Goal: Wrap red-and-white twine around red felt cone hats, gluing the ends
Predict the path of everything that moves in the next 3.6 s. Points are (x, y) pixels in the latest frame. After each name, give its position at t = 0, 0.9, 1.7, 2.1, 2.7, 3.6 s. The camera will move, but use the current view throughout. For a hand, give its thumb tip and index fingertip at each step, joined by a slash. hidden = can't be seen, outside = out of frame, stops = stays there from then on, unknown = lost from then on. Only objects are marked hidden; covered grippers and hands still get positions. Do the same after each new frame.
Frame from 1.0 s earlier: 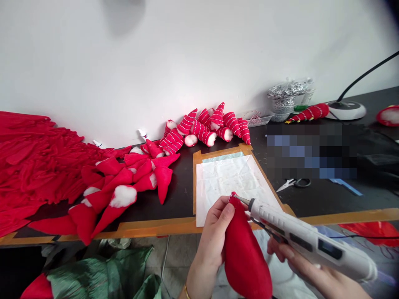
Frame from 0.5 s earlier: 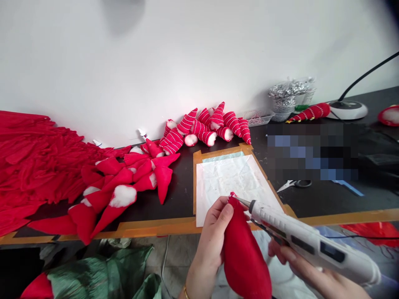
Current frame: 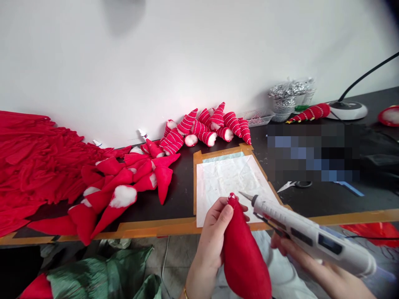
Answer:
red felt cone hat: (244, 253) (248, 249) (241, 214) (240, 204) (234, 206) (231, 213)
white hot glue gun: (309, 235) (278, 169) stops
red-and-white twine: hidden hidden (242, 191) (233, 197) (234, 197) (230, 199)
left hand: (234, 203)/(235, 206) (231, 200)/(229, 193) (239, 199)/(232, 192) (233, 195)/(225, 186) (233, 195)/(231, 197) (230, 197)/(227, 192)
right hand: (281, 234)/(277, 228) (246, 205)/(236, 219) (248, 189)/(252, 203) (237, 202)/(240, 217) (238, 203)/(238, 213) (236, 206)/(236, 217)

